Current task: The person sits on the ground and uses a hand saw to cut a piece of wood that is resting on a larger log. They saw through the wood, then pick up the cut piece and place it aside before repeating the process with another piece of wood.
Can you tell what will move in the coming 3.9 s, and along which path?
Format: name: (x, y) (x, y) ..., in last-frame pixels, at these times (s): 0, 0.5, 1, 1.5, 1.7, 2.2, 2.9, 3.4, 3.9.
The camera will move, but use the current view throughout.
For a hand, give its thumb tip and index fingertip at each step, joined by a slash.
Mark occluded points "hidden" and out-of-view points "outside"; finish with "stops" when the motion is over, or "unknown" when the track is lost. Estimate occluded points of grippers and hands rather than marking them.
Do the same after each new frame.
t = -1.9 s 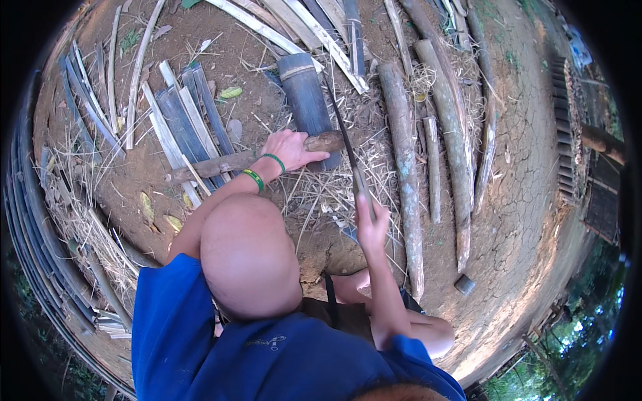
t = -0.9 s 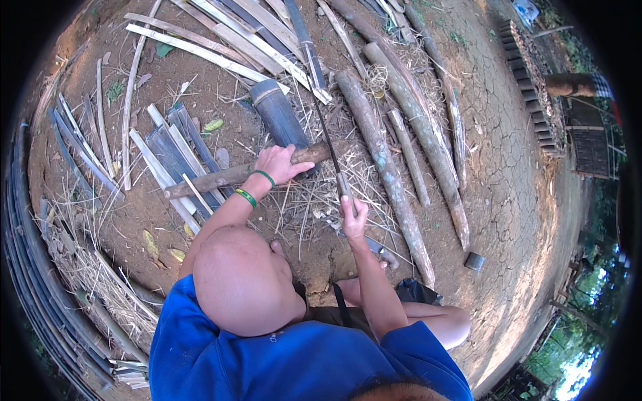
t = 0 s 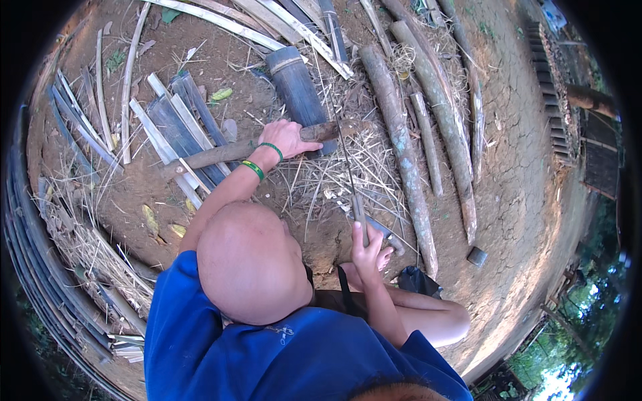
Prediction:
hand saw: (350, 175) (346, 140) (341, 118) (348, 125) (346, 132) (356, 174) (344, 116) (363, 179) (350, 135)
brown branch with a knot: (256, 147) (262, 150) (265, 153) (266, 140) (267, 145) (266, 150) (275, 149) (266, 146) (269, 141)
left hand: (320, 147)/(292, 135) (323, 151)/(296, 141) (326, 147)/(299, 140) (327, 137)/(298, 124) (322, 141)/(294, 125) (326, 143)/(293, 137) (330, 139)/(298, 134) (321, 128)/(291, 131) (328, 137)/(296, 126)
right hand: (357, 214)/(354, 227) (352, 186)/(353, 197) (354, 161)/(352, 177) (354, 170)/(351, 180) (355, 180)/(353, 189) (364, 223)/(361, 238) (358, 158)/(359, 175) (368, 210)/(367, 218) (357, 187)/(355, 200)

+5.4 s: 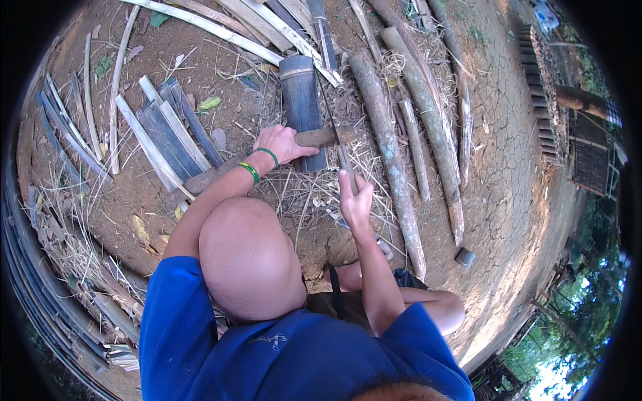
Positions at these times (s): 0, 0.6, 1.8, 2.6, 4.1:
hand saw: (334, 128) (340, 158) (380, 147) (369, 146) (345, 145)
brown branch with a knot: (265, 155) (267, 162) (265, 129) (255, 159) (265, 163)
left hand: (317, 154)/(287, 144) (318, 166)/(288, 155) (288, 132)/(269, 134) (301, 148)/(279, 134) (310, 159)/(289, 147)
right hand: (343, 182)/(342, 198) (343, 205)/(341, 219) (332, 180)/(346, 185) (350, 194)/(351, 196) (354, 203)/(355, 211)

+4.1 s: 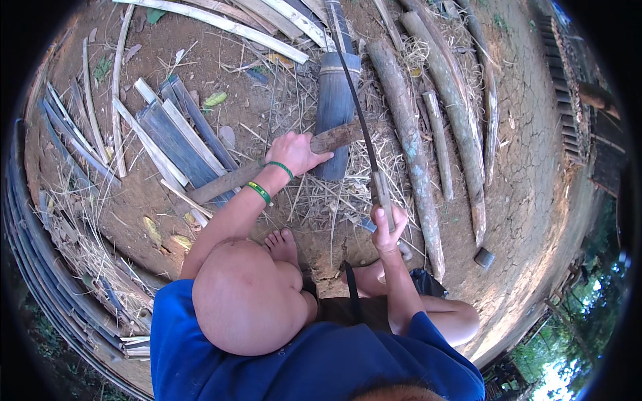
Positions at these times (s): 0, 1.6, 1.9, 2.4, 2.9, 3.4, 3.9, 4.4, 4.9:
hand saw: (368, 143) (358, 154) (395, 145) (384, 111) (371, 155) (363, 156) (356, 136) (365, 161) (370, 157)
brown branch with a knot: (281, 160) (278, 167) (267, 107) (264, 150) (274, 157) (270, 159) (272, 156) (268, 147) (271, 137)
left hand: (329, 156)/(307, 142) (335, 163)/(316, 160) (307, 106)/(286, 111) (323, 145)/(297, 122) (336, 141)/(305, 129) (337, 146)/(306, 130) (337, 146)/(308, 132) (334, 138)/(306, 122) (340, 142)/(312, 123)
right hand: (375, 208)/(376, 216) (357, 208)/(360, 215) (327, 179)/(350, 181) (346, 156)/(359, 157) (379, 212)/(373, 218) (377, 207)/(376, 217) (372, 184)/(374, 201) (370, 196)/(364, 207) (366, 205)/(361, 216)

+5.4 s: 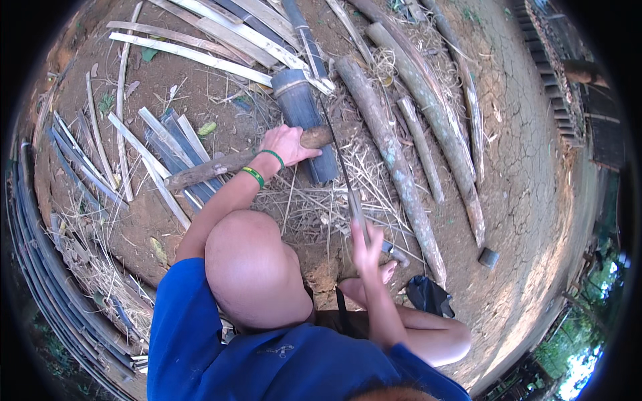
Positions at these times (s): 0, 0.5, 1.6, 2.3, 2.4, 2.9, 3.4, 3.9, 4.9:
hand saw: (345, 172) (346, 141) (350, 178) (380, 167) (379, 164) (377, 172) stops
brown branch with a knot: (254, 159) (263, 158) (256, 158) (259, 157) (256, 143) (189, 113) (227, 157) (257, 176) (277, 188)
short grey-brown stick: (423, 148) (423, 148) (423, 148) (423, 148) (423, 148) (423, 148) (423, 148) (418, 138) (290, 166)
left hand: (323, 154)/(297, 140) (325, 154)/(301, 141) (323, 153)/(298, 139) (314, 157)/(297, 127) (305, 146)/(286, 107) (79, 72)/(120, 56) (196, 139)/(204, 124) (251, 145)/(254, 139) (265, 160)/(273, 153)
right hand: (355, 210)/(351, 224) (356, 200)/(356, 219) (356, 203)/(352, 216) (367, 220)/(376, 224) (362, 216)/(373, 218) (282, 187)/(302, 149) (298, 195)/(310, 169) (424, 179)/(439, 169) (299, 200)/(307, 180)

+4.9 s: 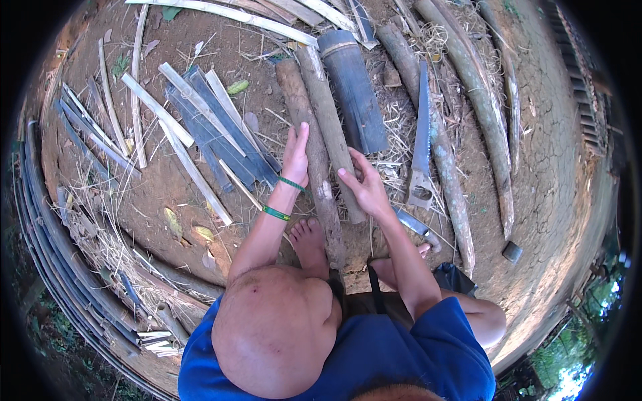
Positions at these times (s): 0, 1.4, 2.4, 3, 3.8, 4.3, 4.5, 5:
brown branch with a knot: (313, 155) (317, 167) (302, 150) (291, 139) (297, 101) (297, 125) (307, 127) (323, 122)
short grey-brown stick: (332, 130) (326, 130) (295, 111) (260, 109) (248, 93) stops
left hand: (302, 123)/(309, 118) (303, 122)/(292, 113) (294, 104)/(264, 89) (239, 106)/(248, 85) (270, 115)/(237, 100) (364, 128)/(344, 115) (368, 125)/(343, 116) (367, 109)/(334, 105)
right hand: (339, 169)/(346, 148) (328, 168)/(341, 134) (337, 141)/(339, 127) (336, 154)/(338, 152) (381, 129)/(377, 108) (375, 125)/(379, 99) (383, 116)/(387, 94) (402, 207)/(413, 192)

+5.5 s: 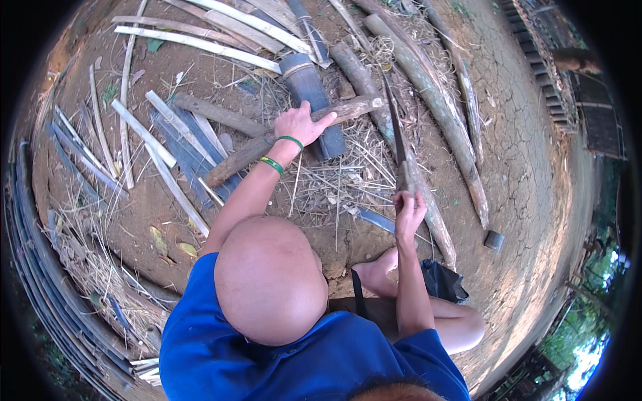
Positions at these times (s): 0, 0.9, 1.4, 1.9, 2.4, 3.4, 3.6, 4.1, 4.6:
hand saw: (398, 142) (362, 164) (351, 144) (349, 149) (348, 148) (352, 144) (341, 124) (369, 193) (366, 178)
left hand: (333, 117)/(305, 115) (334, 116)/(309, 119) (301, 139)/(278, 117) (295, 142)/(289, 123) (329, 113)/(307, 114) (330, 112)/(308, 120) (330, 118)/(301, 112) (329, 134)/(300, 126) (333, 131)/(303, 125)
right hand: (403, 191)/(399, 195) (372, 210)/(374, 210) (362, 191)/(362, 201) (358, 197)/(357, 205) (357, 192)/(357, 205) (366, 193)/(364, 202) (354, 166)/(354, 177) (376, 223)/(377, 231) (383, 223)/(384, 233)

